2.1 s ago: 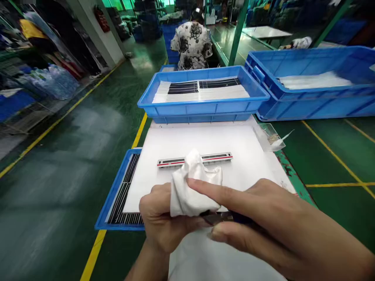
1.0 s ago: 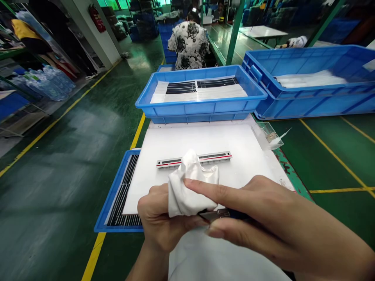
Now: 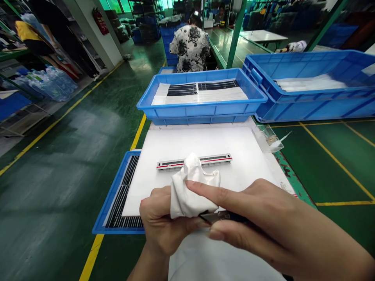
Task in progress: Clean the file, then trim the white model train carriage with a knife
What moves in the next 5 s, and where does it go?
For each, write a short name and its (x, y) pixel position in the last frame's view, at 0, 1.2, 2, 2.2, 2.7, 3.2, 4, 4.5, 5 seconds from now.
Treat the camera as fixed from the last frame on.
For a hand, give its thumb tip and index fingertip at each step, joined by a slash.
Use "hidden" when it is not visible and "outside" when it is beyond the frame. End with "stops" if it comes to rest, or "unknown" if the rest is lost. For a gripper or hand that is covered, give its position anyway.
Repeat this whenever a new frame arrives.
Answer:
white cloth: (193, 189) (193, 190) (197, 190) (191, 189) (188, 203) (201, 205) (206, 199) (207, 199) (208, 195)
blue utility knife: (236, 217) (234, 215) (250, 217) (264, 217) (260, 247) (244, 228) (236, 223) (236, 220) (235, 210)
long thin black strip: (204, 213) (204, 217) (184, 246) (177, 250) (190, 226) (209, 231) (215, 221) (216, 221) (217, 216)
left hand: (210, 228)/(206, 209) (208, 227)/(207, 211) (174, 184)/(184, 207) (174, 185)/(187, 203) (209, 233)/(208, 231) (227, 246)/(226, 248) (222, 232)/(222, 232) (226, 232)/(228, 234) (225, 224)/(228, 227)
right hand: (207, 227)/(186, 191) (208, 224)/(187, 191) (232, 204)/(215, 176) (253, 205)/(238, 175) (231, 263)/(237, 258) (225, 236)/(244, 248) (227, 231)/(251, 250) (230, 232)/(255, 251) (232, 215)/(248, 235)

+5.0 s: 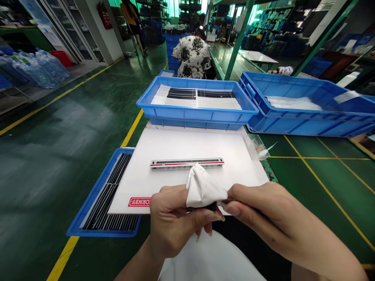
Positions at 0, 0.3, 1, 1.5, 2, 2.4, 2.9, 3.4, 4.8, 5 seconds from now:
white cloth: (204, 188) (203, 186) (204, 188) (203, 189) (201, 188) (198, 188) (198, 188) (198, 189) (213, 167) (214, 156)
blue utility knife: (226, 203) (226, 200) (225, 206) (227, 210) (222, 203) (222, 200) (223, 202) (224, 200) (242, 221) (247, 208)
long thin black strip: (211, 206) (211, 203) (210, 204) (208, 205) (206, 202) (206, 201) (209, 202) (209, 201) (211, 195) (223, 179)
left hand: (217, 214)/(220, 215) (215, 210)/(219, 210) (216, 212)/(218, 212) (213, 214)/(215, 215) (211, 209)/(213, 207) (212, 209)/(215, 207) (215, 209)/(217, 207) (216, 209)/(217, 207) (194, 154)/(193, 169) (207, 140)/(207, 147)
right hand: (224, 206)/(236, 226) (225, 203)/(238, 222) (223, 209)/(233, 229) (220, 214)/(225, 232) (219, 207)/(229, 226) (220, 203)/(229, 222) (223, 205)/(238, 223) (224, 207)/(239, 226) (220, 227)/(223, 209) unknown

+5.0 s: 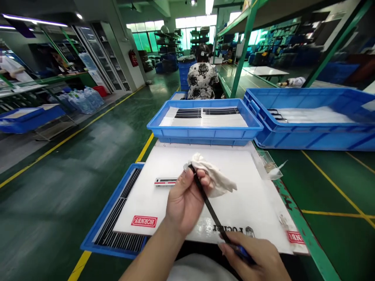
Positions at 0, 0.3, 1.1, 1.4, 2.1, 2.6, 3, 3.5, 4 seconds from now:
white cloth: (214, 176) (181, 158) (177, 162) stops
blue utility knife: (246, 240) (256, 223) (243, 171) (239, 187) (234, 185) (234, 184) (234, 186) stops
long thin black strip: (209, 206) (217, 191) (190, 177) (189, 177) (192, 179) (190, 180) (189, 181) (190, 182) (187, 185)
white model train carriage: (175, 182) (175, 182) (175, 182) (183, 162) (191, 164) (190, 167) (189, 169) (188, 170) (189, 174)
left hand: (193, 166)/(197, 171) (192, 155)/(185, 158) (176, 180)/(181, 177) (175, 179)/(179, 177) (177, 177)/(182, 175) (176, 180)/(182, 176) (175, 183)/(182, 175) (177, 183)/(183, 175) (223, 207)/(220, 181)

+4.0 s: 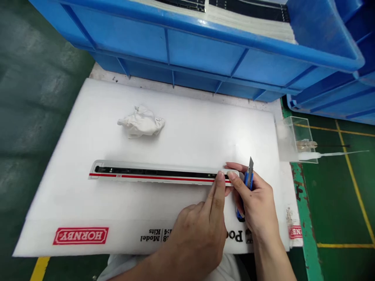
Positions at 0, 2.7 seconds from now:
long thin black strip: (161, 173) (179, 174)
white model train carriage: (162, 175) (180, 177)
left hand: (222, 216)/(227, 179) (206, 212)/(198, 177)

